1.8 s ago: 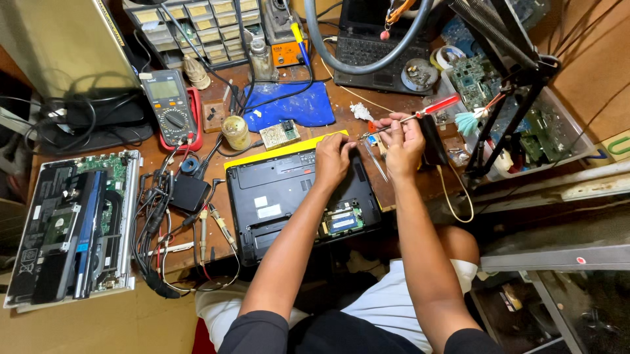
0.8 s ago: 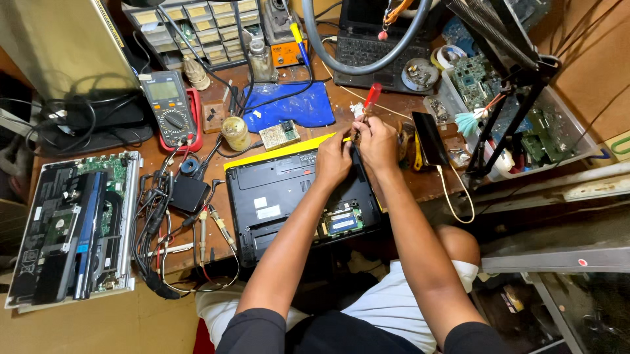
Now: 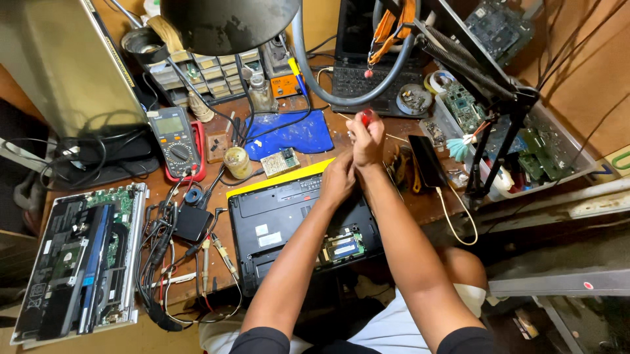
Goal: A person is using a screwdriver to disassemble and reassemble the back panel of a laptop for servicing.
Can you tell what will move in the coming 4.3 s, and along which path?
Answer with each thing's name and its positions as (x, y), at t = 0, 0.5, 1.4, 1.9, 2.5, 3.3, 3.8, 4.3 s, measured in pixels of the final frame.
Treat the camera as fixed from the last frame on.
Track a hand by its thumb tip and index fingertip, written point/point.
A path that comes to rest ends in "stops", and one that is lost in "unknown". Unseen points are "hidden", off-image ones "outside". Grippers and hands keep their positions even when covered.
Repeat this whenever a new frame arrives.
left hand: (355, 162)/(361, 153) (357, 160)/(356, 166) (357, 160)/(357, 161) (363, 163)/(358, 155) (358, 158)/(357, 159) (361, 158)/(359, 156) (357, 158)/(357, 155) (355, 159)/(353, 157)
right hand: (350, 121)/(357, 129) (348, 125)/(353, 123) (351, 119)/(355, 122) (355, 142)/(353, 144) (351, 138)/(349, 139) (355, 139)/(354, 148) (351, 142)/(355, 142) (347, 147)/(350, 142)

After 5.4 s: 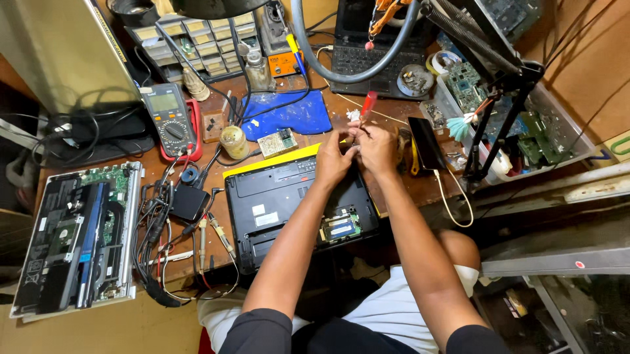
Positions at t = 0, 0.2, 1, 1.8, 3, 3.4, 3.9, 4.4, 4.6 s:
red-handled screwdriver: (363, 114) (367, 112) (382, 124) (359, 124) (348, 117) (344, 119) (339, 122) stops
left hand: (359, 148)/(350, 134) (350, 164)/(333, 145) (328, 157)/(326, 155) (320, 156)/(322, 148) (329, 154)/(327, 138) (337, 147)/(339, 153) (336, 146)/(340, 142) (332, 145)/(334, 148) (333, 146)/(335, 149)
right hand: (350, 129)/(349, 126) (356, 124)/(347, 120) (362, 127)/(358, 121) (343, 132)/(339, 131) (335, 131)/(330, 126) (337, 108)/(332, 105) (343, 97)/(342, 117) (319, 128)/(331, 124) (324, 132)/(328, 134)

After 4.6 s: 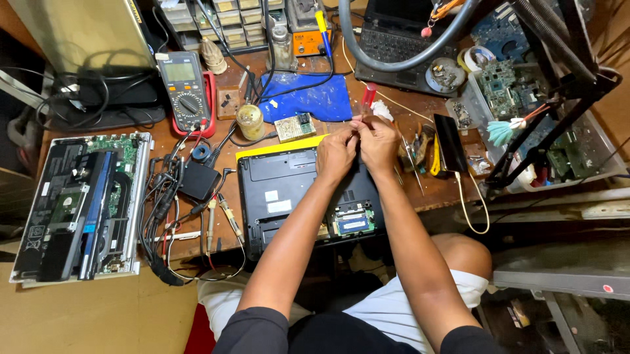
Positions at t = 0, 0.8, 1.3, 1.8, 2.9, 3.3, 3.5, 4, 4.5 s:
red-handled screwdriver: (365, 109) (370, 107) (372, 107) (370, 108) (384, 103) (365, 118) (366, 118) (337, 120) (331, 118)
left hand: (355, 136)/(357, 138) (357, 135)/(359, 126) (359, 134)/(362, 127) (357, 135)/(359, 132) (307, 152)/(307, 142) (310, 154)/(307, 151) (297, 146)/(302, 146) (297, 150)/(301, 137) (302, 156)/(306, 143)
right hand: (350, 119)/(354, 122) (356, 115)/(351, 119) (358, 115)/(356, 112) (356, 115)/(354, 110) (366, 117)/(363, 108) (346, 125)/(345, 120) (343, 122)/(343, 118) (324, 129)/(321, 127) (318, 128)/(316, 126)

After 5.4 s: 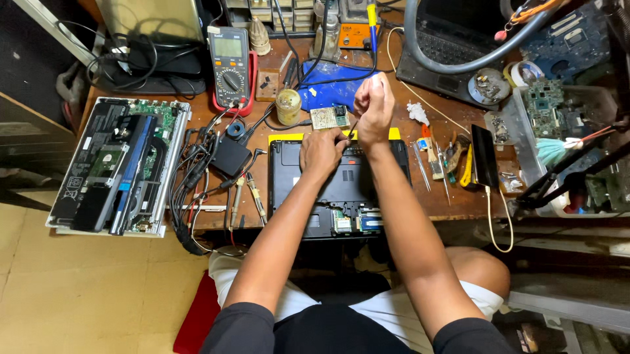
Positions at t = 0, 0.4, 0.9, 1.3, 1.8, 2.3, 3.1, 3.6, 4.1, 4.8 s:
red-handled screwdriver: (364, 108) (361, 107) (366, 108) (364, 109) (365, 107) (364, 107) (367, 109) (413, 116) (400, 136) (359, 140)
left hand: (347, 142)/(347, 140) (346, 142)/(347, 139) (343, 142)/(346, 137) (343, 142)/(347, 138) (343, 141)/(346, 136) (345, 142)/(348, 137) (344, 142)/(348, 137) (344, 138)/(343, 138) (343, 152)/(348, 151) (326, 166)/(334, 161)
right hand: (379, 76)/(365, 94) (375, 82)/(372, 82) (392, 96)/(356, 96) (347, 120)/(347, 117) (350, 119)/(348, 114) (353, 117)/(345, 115) (355, 119)/(349, 114) (389, 118)/(383, 111) (371, 144)/(363, 140) (338, 156)/(338, 158)

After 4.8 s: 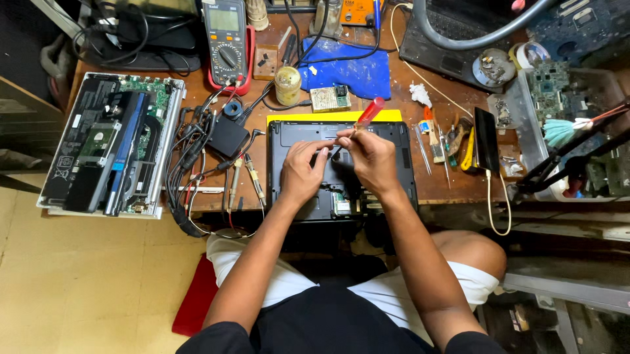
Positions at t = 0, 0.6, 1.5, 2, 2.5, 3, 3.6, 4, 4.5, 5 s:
red-handled screwdriver: (360, 122) (345, 124) (337, 128) (354, 120) (359, 119) (359, 118) (351, 126) stops
left hand: (326, 149)/(335, 144) (335, 158)/(336, 147) (331, 156)/(339, 152) (345, 147)/(350, 147) (345, 148)/(348, 149) (343, 148)/(348, 148) (342, 150)/(346, 151) stops
right hand: (339, 138)/(339, 141) (328, 142)/(332, 140) (337, 112)/(324, 125) (363, 97)/(349, 114) (367, 100)/(357, 124) (366, 109)/(351, 105) (359, 111)/(343, 113) (375, 113)/(354, 108) (376, 112)/(357, 105) (377, 104)/(346, 111)

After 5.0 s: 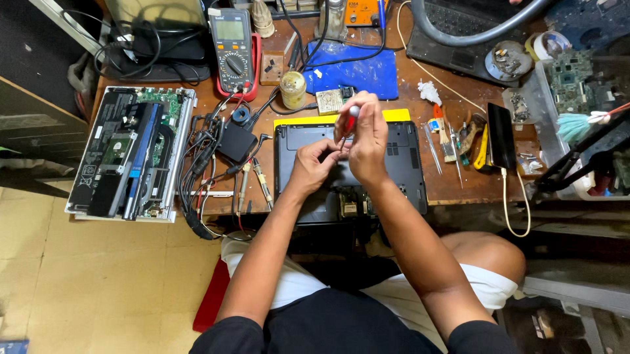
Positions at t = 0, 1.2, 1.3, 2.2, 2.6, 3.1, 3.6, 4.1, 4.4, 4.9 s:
red-handled screwdriver: (349, 124) (339, 130) (345, 130) (347, 136) (354, 133) (403, 127) (385, 132) (358, 85) (347, 90) (311, 92)
left hand: (347, 152)/(347, 153) (335, 149)/(343, 149) (342, 149)/(346, 149) (333, 172)/(328, 155) (331, 169)/(329, 155) (323, 156)/(324, 158) (328, 163)/(318, 140) (317, 159)/(280, 128) (314, 155)/(268, 123) (314, 154)/(267, 123)
right hand: (373, 104)/(343, 112) (321, 142)/(331, 135) (329, 144)/(337, 146) (332, 149)/(333, 145) (336, 147)/(330, 145) (370, 139)/(368, 133) (351, 142)/(356, 129) (337, 96)/(338, 94) (321, 102)/(321, 101) (296, 106)/(297, 107)

